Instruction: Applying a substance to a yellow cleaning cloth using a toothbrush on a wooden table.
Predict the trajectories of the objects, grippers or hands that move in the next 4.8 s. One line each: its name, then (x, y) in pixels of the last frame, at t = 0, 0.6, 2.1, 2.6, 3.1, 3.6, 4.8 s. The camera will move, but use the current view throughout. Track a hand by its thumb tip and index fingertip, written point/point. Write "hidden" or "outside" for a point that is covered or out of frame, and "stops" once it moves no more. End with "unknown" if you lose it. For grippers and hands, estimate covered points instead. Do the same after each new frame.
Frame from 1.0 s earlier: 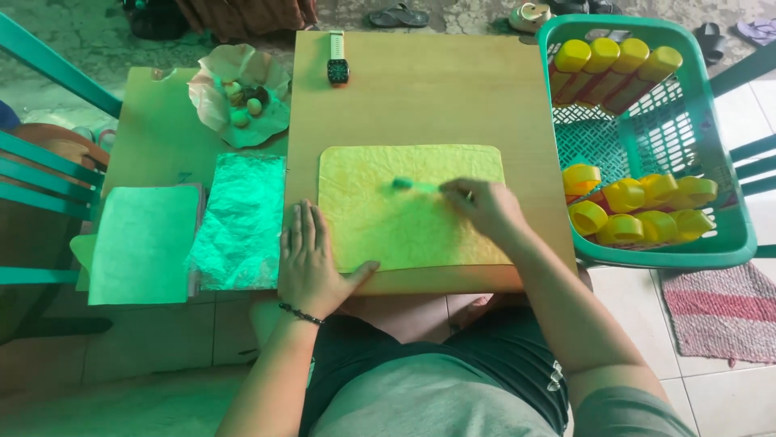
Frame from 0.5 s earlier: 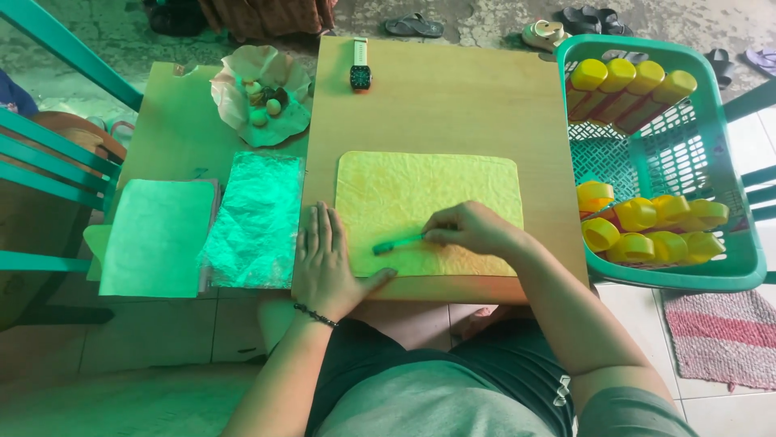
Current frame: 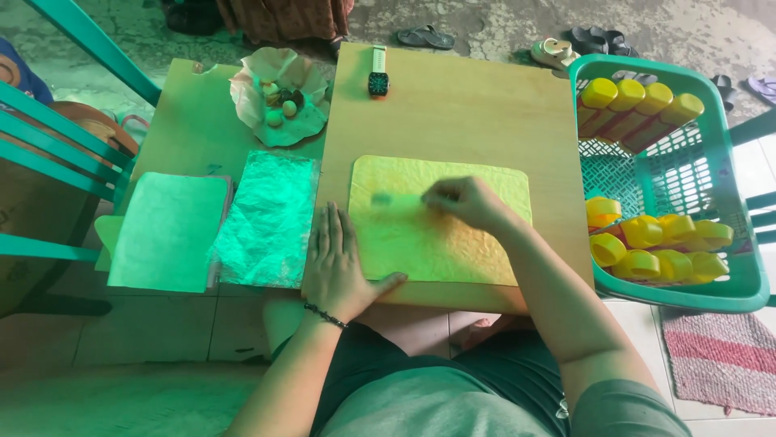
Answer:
green toothbrush: (420, 199) (415, 144) (447, 217) (452, 232) (528, 231) (450, 258) (544, 258)
right hand: (430, 195)/(430, 191) (420, 162)/(419, 156) (451, 241)/(440, 221) (467, 247)/(462, 223) (519, 246)/(515, 223) (459, 279)/(448, 262) (536, 283)/(531, 258)

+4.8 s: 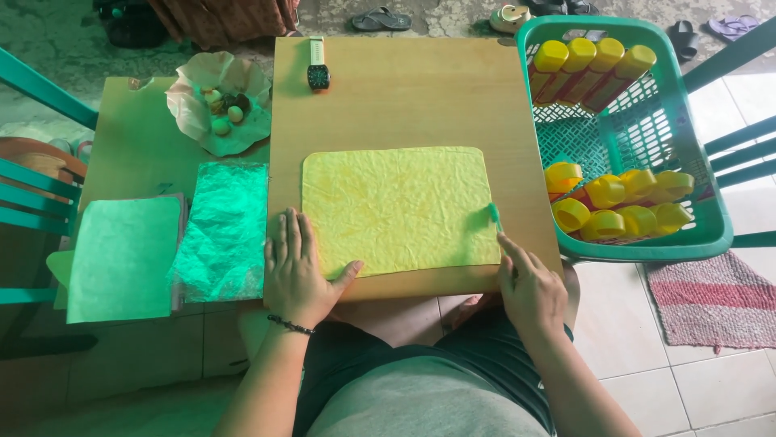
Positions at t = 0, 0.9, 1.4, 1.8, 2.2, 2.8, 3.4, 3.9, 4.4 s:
green toothbrush: (501, 235) (517, 209) (513, 219) (513, 219) (513, 219) (503, 188) (330, 176) (419, 171) (365, 177)
left hand: (363, 268)/(305, 217) (362, 266)/(304, 217) (363, 251)/(317, 206) (380, 224)/(365, 188) (347, 199)/(320, 160) (340, 194)/(317, 157) (331, 194)/(315, 156) stops
right hand: (500, 261)/(492, 237) (518, 222)/(519, 203) (457, 222)/(452, 193) (386, 237)/(388, 198) (431, 248)/(443, 209) (506, 196)/(509, 196) (337, 191)/(330, 173) (420, 190)/(415, 168) (382, 187)/(375, 165)

